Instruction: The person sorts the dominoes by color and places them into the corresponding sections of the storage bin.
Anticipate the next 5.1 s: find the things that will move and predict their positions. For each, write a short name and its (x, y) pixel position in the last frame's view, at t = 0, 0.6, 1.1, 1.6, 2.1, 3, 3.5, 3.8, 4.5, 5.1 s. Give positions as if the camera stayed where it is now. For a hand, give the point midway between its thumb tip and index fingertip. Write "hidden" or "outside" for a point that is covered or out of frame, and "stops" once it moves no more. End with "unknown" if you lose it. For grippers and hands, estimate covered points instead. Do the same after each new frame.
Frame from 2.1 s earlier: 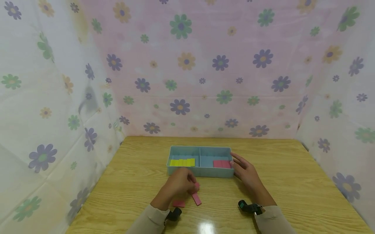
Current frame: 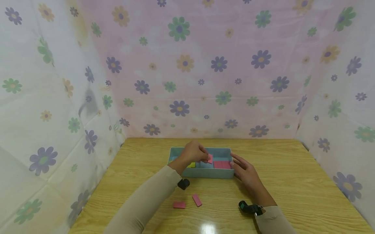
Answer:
left hand: (214, 158) (214, 155) (217, 158) (217, 158) (216, 157) (220, 151) (220, 152) (222, 154) (221, 153) (219, 154)

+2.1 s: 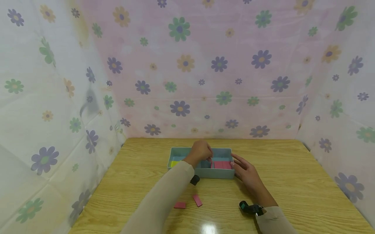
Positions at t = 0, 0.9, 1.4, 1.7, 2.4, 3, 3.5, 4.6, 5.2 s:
left hand: (216, 157) (220, 151) (220, 152) (222, 154) (222, 154) (219, 154) (213, 155) (202, 194) (201, 201)

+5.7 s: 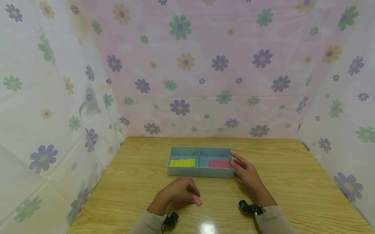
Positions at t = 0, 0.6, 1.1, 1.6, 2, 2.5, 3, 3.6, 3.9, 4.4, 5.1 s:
pink domino: (197, 200) (198, 196) (197, 190) (196, 184) (198, 178) (200, 169) (202, 161) (206, 156) (207, 155) (205, 158) (205, 161)
left hand: (201, 201) (201, 198) (200, 193) (200, 186) (201, 178) (204, 167) (206, 159) (210, 154) (211, 154) (209, 157) (210, 159)

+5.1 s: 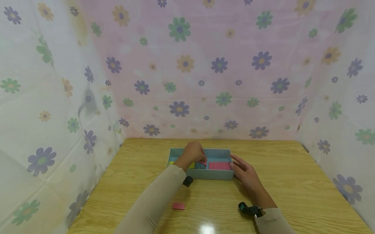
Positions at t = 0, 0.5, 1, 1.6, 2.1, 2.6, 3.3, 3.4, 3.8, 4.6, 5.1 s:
left hand: (209, 161) (210, 162) (210, 162) (209, 163) (215, 156) (224, 154) (222, 152) (223, 152) (223, 152) (207, 150) (196, 179)

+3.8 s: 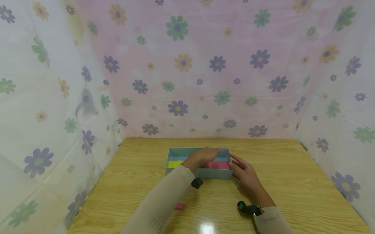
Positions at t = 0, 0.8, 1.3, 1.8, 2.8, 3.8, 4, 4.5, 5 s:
pink domino: (179, 206) (179, 206) (179, 206) (179, 206) (182, 201) (189, 194) (190, 193) (188, 192) (190, 186)
left hand: (221, 151) (205, 149) (194, 178) (182, 200) (187, 204) (194, 197) (194, 196) (192, 194) (195, 188)

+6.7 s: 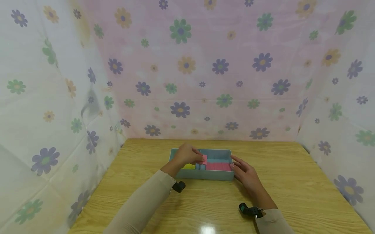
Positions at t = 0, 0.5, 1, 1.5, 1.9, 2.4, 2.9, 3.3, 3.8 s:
pink domino: (204, 159) (203, 160) (203, 162) (203, 163) (203, 165) (203, 167) hidden hidden hidden
left hand: (208, 160) (207, 160) (208, 161) (209, 162) (208, 162) (216, 158) (224, 159) stops

